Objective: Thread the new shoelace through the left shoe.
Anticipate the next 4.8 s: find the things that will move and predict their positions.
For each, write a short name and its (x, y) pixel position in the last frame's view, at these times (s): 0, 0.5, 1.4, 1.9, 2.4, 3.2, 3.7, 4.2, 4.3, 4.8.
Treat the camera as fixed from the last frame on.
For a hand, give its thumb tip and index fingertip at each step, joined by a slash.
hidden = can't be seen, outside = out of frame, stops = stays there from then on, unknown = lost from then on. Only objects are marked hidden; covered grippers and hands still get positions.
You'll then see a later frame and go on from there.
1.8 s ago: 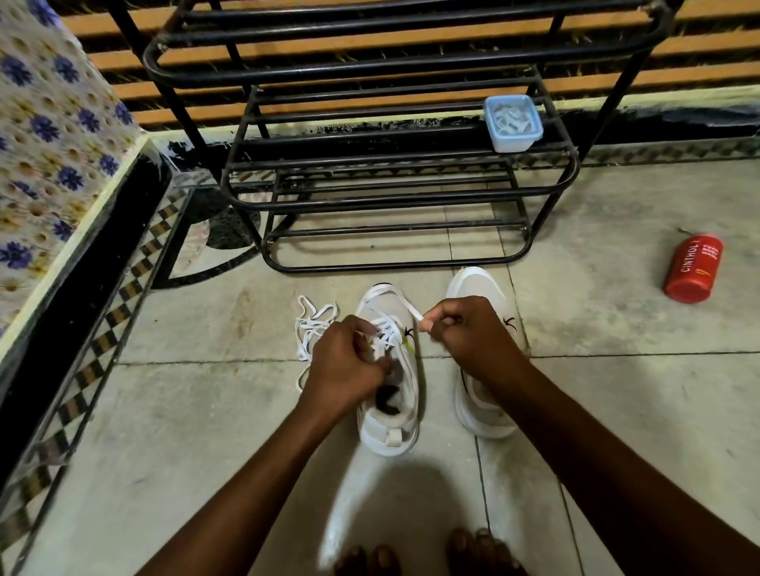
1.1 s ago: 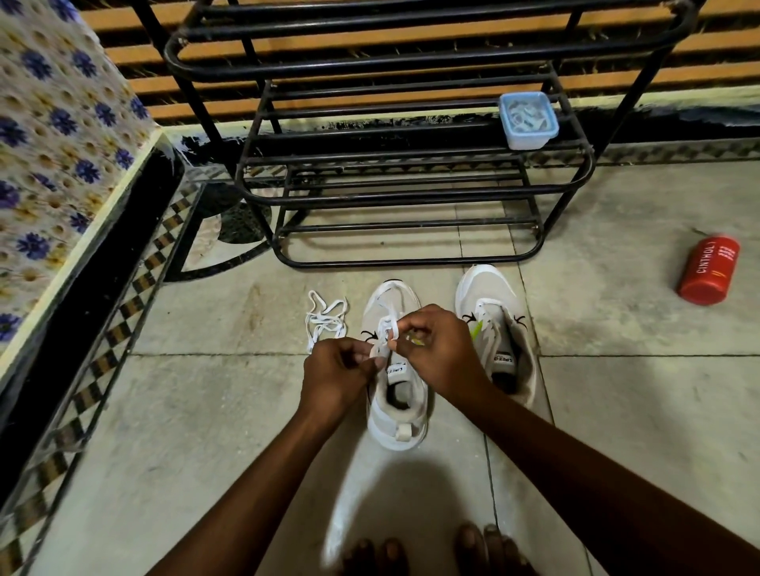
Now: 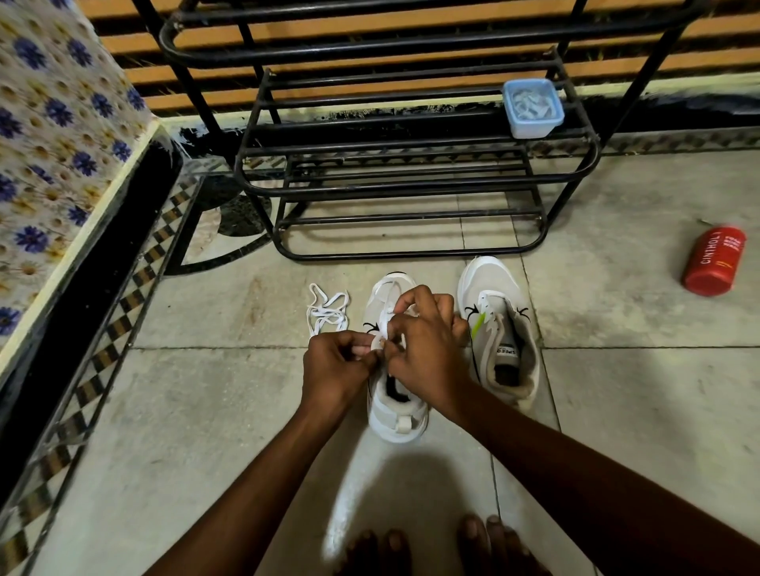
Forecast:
white shoelace: (387, 311) (379, 312) (392, 306) (394, 308) (372, 334) (375, 340) (384, 334) (394, 325) (392, 324) (384, 326)
left hand: (379, 358)/(380, 347) (377, 357)/(382, 345) (369, 344)/(386, 341) (375, 339)/(380, 345) (297, 321)/(306, 317) (330, 286)/(339, 319) (360, 344)/(365, 332) (374, 325)/(366, 338) (379, 327)/(369, 339) (348, 282)/(353, 285)
right hand: (391, 348)/(394, 346) (400, 345)/(395, 345) (375, 348)/(387, 331) (386, 354)/(401, 339) (403, 354)/(418, 315) (423, 349)/(418, 320) (432, 358)/(421, 322) (416, 345)/(417, 316) (411, 348)/(410, 318) (378, 293)/(380, 296)

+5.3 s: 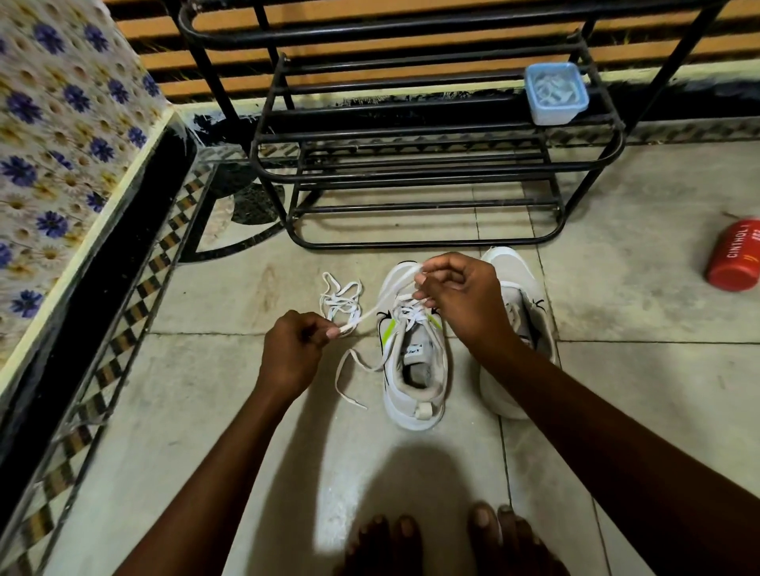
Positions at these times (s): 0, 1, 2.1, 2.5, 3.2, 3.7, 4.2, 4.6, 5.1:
white shoelace: (395, 314) (417, 307) (423, 306) (429, 302) (436, 302) (426, 301) (427, 298) (423, 299) (415, 316)
left hand: (335, 329)/(337, 332) (419, 327)/(403, 325) (431, 326)/(427, 324) (432, 322)/(426, 319) (435, 323)/(432, 323) (426, 330)/(424, 330) (435, 329)/(418, 307) (431, 326)/(413, 305) (415, 330)/(403, 303)
right hand: (422, 279)/(424, 273) (438, 332)/(444, 319) (438, 338)/(444, 317) (435, 342)/(447, 313) (442, 342)/(447, 309) (440, 341)/(451, 305) (452, 335)/(438, 319) (444, 326)/(435, 322) (436, 337)/(425, 332)

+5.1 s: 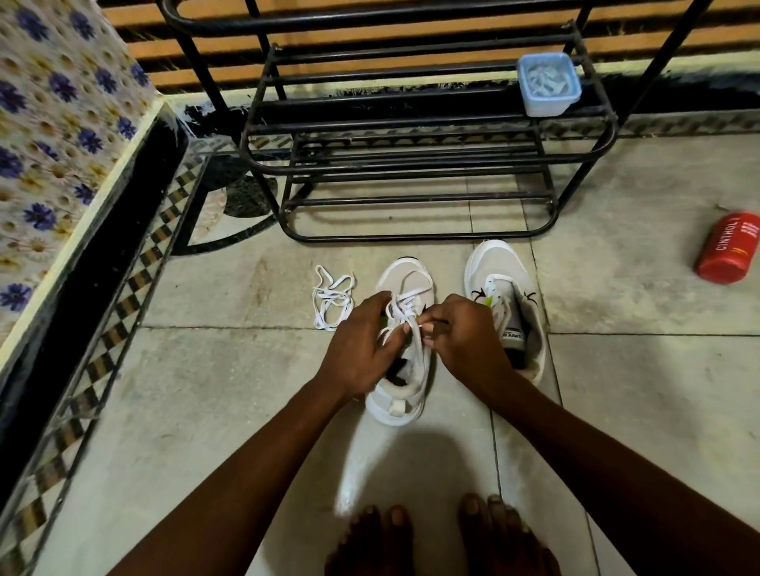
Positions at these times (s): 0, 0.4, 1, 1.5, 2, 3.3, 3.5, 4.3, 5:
white shoelace: (406, 309) (415, 309) (416, 307) (417, 313) (415, 304) (402, 314) (402, 318) (407, 319) (409, 327)
left hand: (407, 323)/(395, 296) (409, 323)/(398, 303) (407, 328)/(393, 303) (409, 326)/(394, 304) (400, 326)/(384, 339) (370, 216)/(385, 200) (376, 197)/(361, 149) (376, 157)/(384, 156) (389, 162)/(393, 157)
right hand: (427, 330)/(417, 325) (470, 280)/(462, 281) (475, 248)/(466, 271) (448, 314)/(455, 321) (452, 292)/(444, 292) (468, 178)/(444, 180) (457, 131)/(436, 157) (440, 134)/(483, 96) (436, 129)/(479, 99)

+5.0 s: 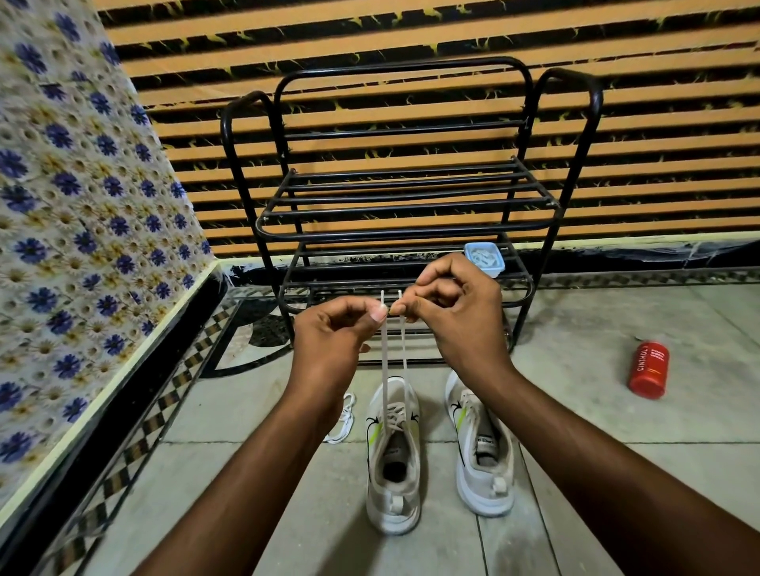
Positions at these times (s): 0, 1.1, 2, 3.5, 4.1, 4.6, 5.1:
white shoelace: (394, 401) (395, 402) (389, 422) (346, 450) (396, 410) stops
left hand: (381, 310)/(383, 308) (378, 311)/(382, 313) (357, 456)/(362, 463) (347, 400)/(350, 406) (384, 372)/(381, 386) (403, 394)/(395, 404) (388, 396)/(386, 389)
right hand: (404, 295)/(421, 284) (407, 297)/(425, 285) (419, 429)/(404, 420) (358, 443)/(377, 436) (403, 380)/(400, 380) (418, 385)/(409, 392) (405, 399)/(405, 399)

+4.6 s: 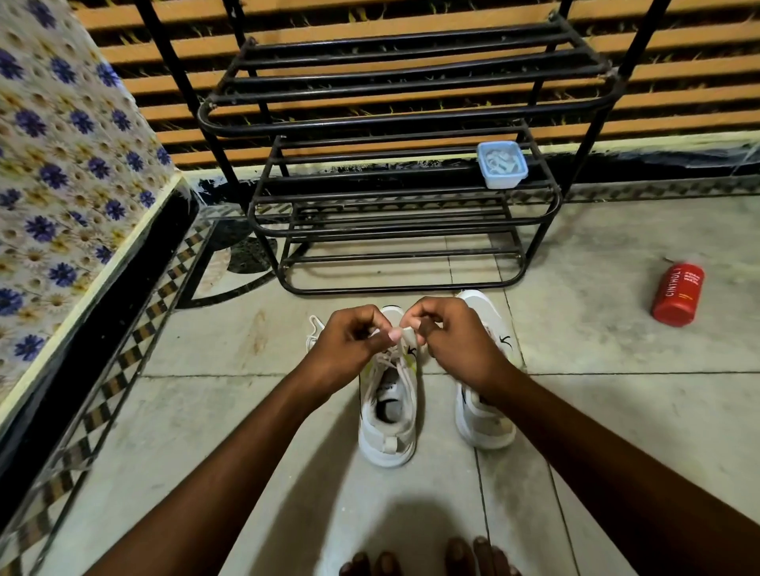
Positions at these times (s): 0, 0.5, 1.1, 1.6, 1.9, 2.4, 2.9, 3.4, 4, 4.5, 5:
white shoelace: (397, 347) (391, 343) (389, 341) (389, 346) (388, 361) (387, 365) (387, 366) (389, 366) (394, 356) (391, 352) (383, 348)
left hand: (398, 331)/(388, 341) (380, 332)/(378, 324) (378, 331)/(384, 333) (364, 334)/(357, 334) (332, 355)/(321, 360) (320, 367)/(313, 372) (321, 369)/(311, 375) (324, 374)/(322, 387) (368, 324)/(375, 345) (381, 360)/(389, 350) (383, 350)/(369, 343)
right hand: (416, 320)/(405, 328) (400, 335)/(400, 336) (401, 333)/(407, 333) (418, 335)/(432, 347) (445, 363)/(465, 368) (458, 359)/(479, 367) (460, 361)/(483, 369) (461, 366)/(481, 367) (429, 321)/(424, 334) (403, 344)/(393, 337) (381, 347)/(385, 344)

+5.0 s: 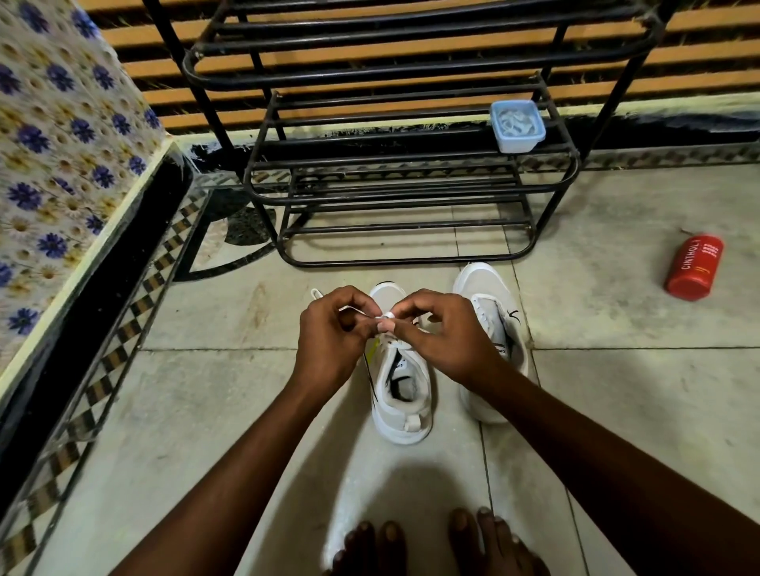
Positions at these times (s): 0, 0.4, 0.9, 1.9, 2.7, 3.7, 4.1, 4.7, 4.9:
white shoelace: (388, 323) (395, 324) (389, 335) (395, 321) (392, 327) (393, 344) (394, 344) (392, 344) (392, 337)
left hand: (388, 325)/(373, 318) (363, 323)/(365, 319) (379, 300)/(375, 306) (399, 327)/(393, 322) (373, 324)/(384, 316) (332, 364)/(339, 358) (332, 369)/(339, 360) (398, 383)/(381, 350) (385, 371)/(373, 342)
right hand: (386, 322)/(390, 319) (422, 309)/(425, 313) (405, 333)/(394, 324) (419, 309)/(400, 302) (407, 316)/(405, 313) (467, 341)/(460, 347) (467, 348)/(461, 349) (415, 375)/(407, 348) (416, 360)/(407, 341)

